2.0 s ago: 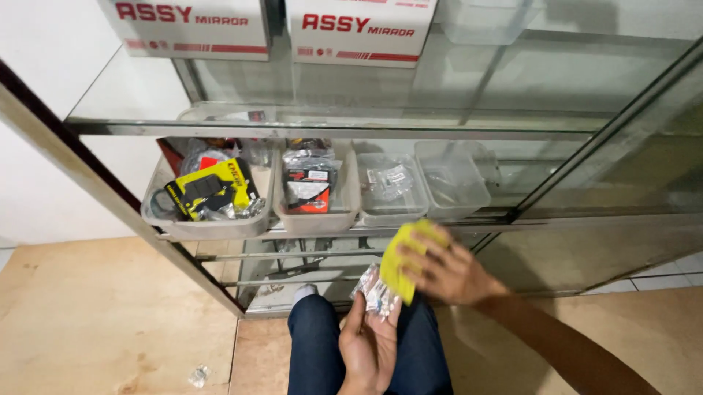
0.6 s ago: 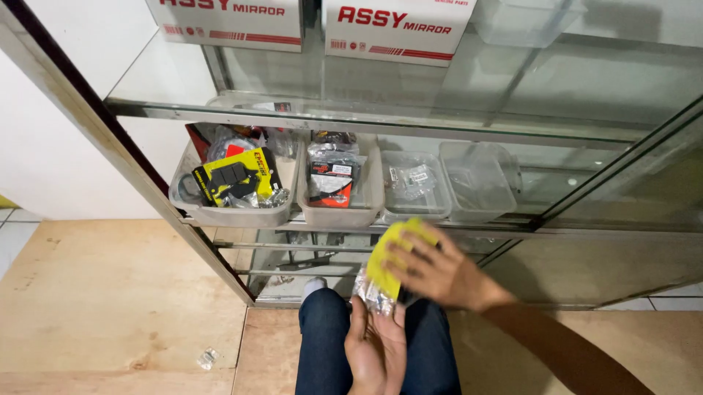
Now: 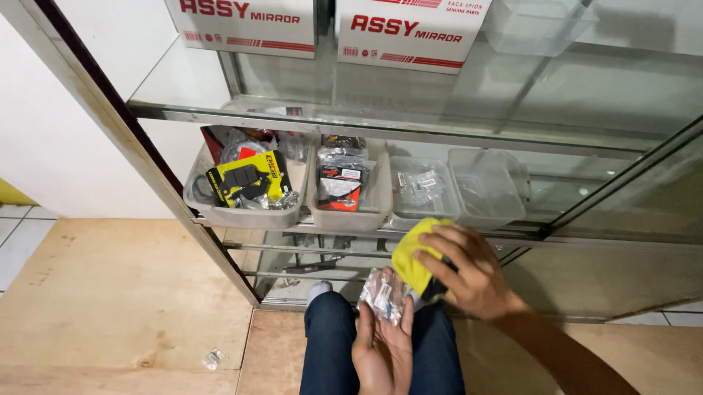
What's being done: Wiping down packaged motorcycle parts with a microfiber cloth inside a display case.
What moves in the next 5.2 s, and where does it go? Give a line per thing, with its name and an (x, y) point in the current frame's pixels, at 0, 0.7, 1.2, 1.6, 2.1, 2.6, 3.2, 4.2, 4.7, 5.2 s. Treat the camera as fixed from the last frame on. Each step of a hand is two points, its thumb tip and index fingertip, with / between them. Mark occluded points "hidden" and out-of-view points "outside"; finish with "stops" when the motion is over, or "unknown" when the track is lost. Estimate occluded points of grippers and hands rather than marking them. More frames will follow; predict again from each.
yellow microfiber cloth: (422, 257) (393, 299) (396, 285) (400, 294) (431, 271) (430, 255) (434, 244) (417, 284) (430, 284) (371, 331)
small clear packet of metal parts: (386, 294) (369, 278) (367, 281) (371, 281) (386, 294) (388, 291) (389, 294) (398, 310) (365, 280) (403, 198)
left hand: (359, 305)/(376, 275) (359, 293)/(379, 266) (356, 293)/(377, 265) (360, 295)/(383, 271) (361, 300)/(383, 275) (371, 298)/(385, 274) (374, 295)/(392, 274) (382, 309)/(401, 286) (357, 282)/(363, 263) (404, 205)/(397, 184)
right hand: (438, 268)/(416, 249) (402, 313)/(381, 305) (402, 305)/(384, 300) (404, 314)/(388, 308) (429, 295)/(414, 283) (423, 275)/(417, 267) (438, 259)/(422, 245) (421, 304)/(406, 297) (423, 304)/(421, 291) (386, 341)/(372, 320)

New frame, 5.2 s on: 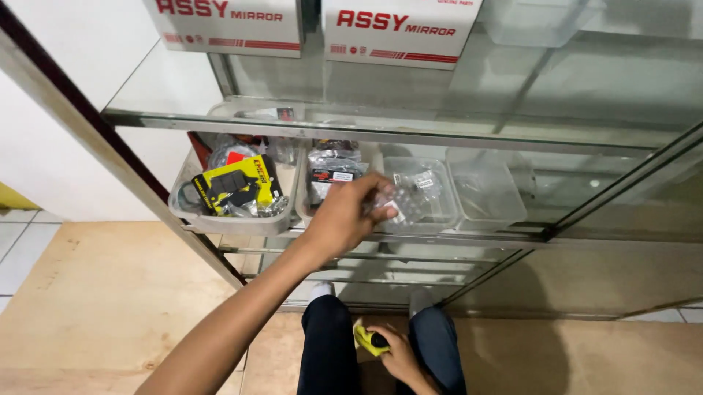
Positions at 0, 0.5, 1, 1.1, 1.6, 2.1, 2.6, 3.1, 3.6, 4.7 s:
small clear packet of metal parts: (398, 204) (424, 189) (424, 192) (425, 193) (419, 189) (413, 185) stops
clear bag with black looped part: (231, 151) (231, 151) (231, 151) (231, 151) (231, 151) (231, 151) (233, 151) (234, 151) (236, 150) (128, 220)
left hand: (396, 213)/(389, 191) (419, 173)/(426, 165) (424, 173)/(436, 144) (426, 161)/(435, 143) (422, 194)/(430, 174) (443, 217)/(446, 202) (234, 166)/(231, 155) (240, 157)/(216, 124) (234, 152)/(220, 133) (105, 239)/(102, 212)
right hand: (384, 349)/(371, 326) (371, 344)/(370, 320) (369, 346)/(366, 325) (366, 347)/(367, 326) (367, 343)/(367, 325) (383, 342)/(369, 321) (385, 334)/(387, 313) (383, 336)/(383, 314) (384, 337)/(385, 315) (383, 342)/(385, 320)

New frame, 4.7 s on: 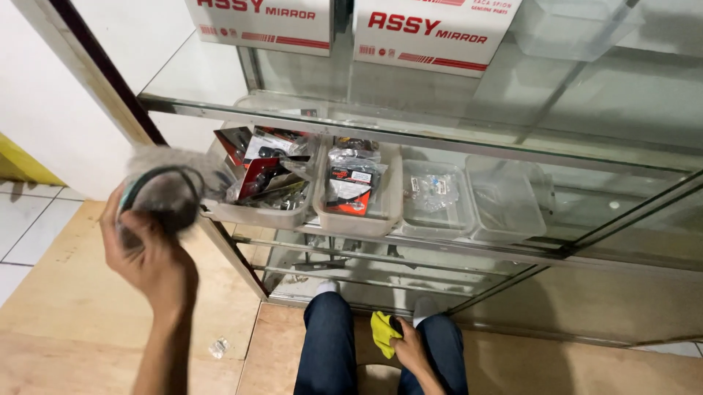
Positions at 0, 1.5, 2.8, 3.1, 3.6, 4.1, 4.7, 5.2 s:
yellow microfiber cloth: (386, 331) (398, 354) (399, 343) (438, 249) (434, 249) (418, 304) (435, 307) (419, 353)
clear bag with black looped part: (167, 194) (384, 299) (404, 302) (413, 321) (413, 321) (401, 317) (396, 312) (396, 307)
left hand: (146, 210)/(144, 184) (325, 327)/(377, 284) (349, 331)/(397, 303) (350, 328)/(399, 286) (356, 329)/(396, 295) (351, 329)/(395, 293) (351, 330)/(397, 290) (347, 330)/(401, 299)
right hand: (392, 339)/(395, 318) (420, 357)/(402, 347) (411, 371)/(390, 365) (452, 267)/(424, 249) (449, 271)/(414, 258) (434, 330)/(406, 311) (438, 332)/(420, 322) (425, 380)/(413, 377)

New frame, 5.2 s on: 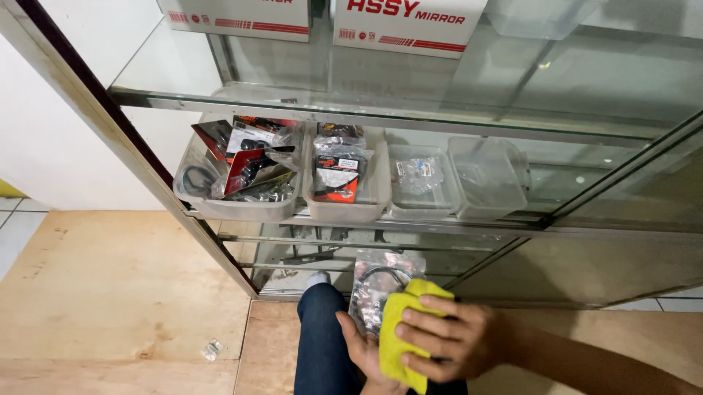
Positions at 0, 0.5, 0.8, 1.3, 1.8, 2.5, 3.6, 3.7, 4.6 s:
yellow microfiber cloth: (412, 332) (420, 315) (424, 268) (408, 313) (396, 322) (391, 334) (457, 234) (437, 273) (400, 328)
clear bag with black looped part: (384, 292) (386, 295) (395, 304) (384, 299) (380, 295) (390, 292) (384, 309) (383, 306) (381, 299)
left hand: (339, 319)/(389, 284) (339, 323)/(383, 278) (339, 320)/(376, 275) (339, 323)/(396, 279) (339, 317)/(381, 283) (340, 315)/(374, 272) (328, 324)/(369, 278) (331, 319)/(371, 275) (339, 319)/(391, 288)
right hand: (419, 357)/(408, 355) (440, 335)/(421, 330) (445, 278)/(417, 270) (414, 338)/(405, 326) (407, 341)/(387, 333) (408, 358)/(387, 353) (475, 252)/(452, 237) (447, 287)/(439, 278) (414, 354)/(397, 352)

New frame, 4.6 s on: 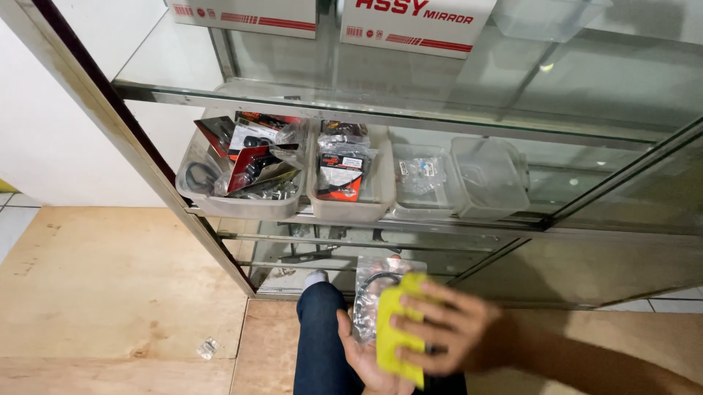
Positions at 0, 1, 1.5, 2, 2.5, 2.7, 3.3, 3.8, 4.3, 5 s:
yellow microfiber cloth: (403, 327) (429, 233) (396, 280) (393, 322) (416, 260) (397, 337) (408, 307) (457, 229) (415, 303) (408, 342)
clear bag with black looped part: (383, 298) (395, 304) (395, 311) (389, 277) (387, 284) (392, 282) (383, 293) (399, 304) (386, 300) (387, 291)
left hand: (340, 317)/(393, 287) (343, 315)/(380, 271) (346, 316)/(386, 278) (338, 294)/(391, 266) (338, 294)/(377, 253) (340, 302)/(395, 276) (341, 305)/(388, 267) (344, 312)/(387, 271) (347, 314)/(400, 281) (338, 311)/(409, 305)
right hand: (416, 352)/(400, 351) (449, 253)/(419, 236) (423, 302)/(391, 293) (404, 345)/(386, 337) (446, 282)/(419, 262) (406, 363)/(393, 358) (419, 322)/(406, 315) (482, 253)/(456, 224) (423, 322)/(412, 316) (415, 373)/(412, 366)

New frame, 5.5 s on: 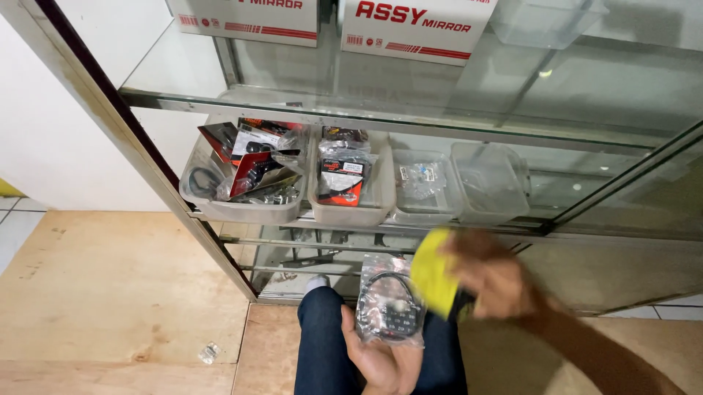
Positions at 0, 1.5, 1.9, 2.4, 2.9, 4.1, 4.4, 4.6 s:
yellow microfiber cloth: (438, 272) (434, 276) (418, 295) (395, 335) (434, 237) (414, 352) (430, 332) (447, 311)
left hand: (341, 310)/(383, 274) (339, 314)/(379, 274) (344, 317)/(392, 285) (344, 315)/(391, 286) (346, 309)/(390, 273) (333, 306)/(378, 274) (325, 311)/(376, 270) (342, 313)/(380, 274)
right hand: (455, 291)/(449, 268) (453, 304)/(445, 283) (433, 314)/(419, 305) (414, 350)/(398, 345) (453, 248)/(439, 229) (436, 365)/(423, 338) unknown

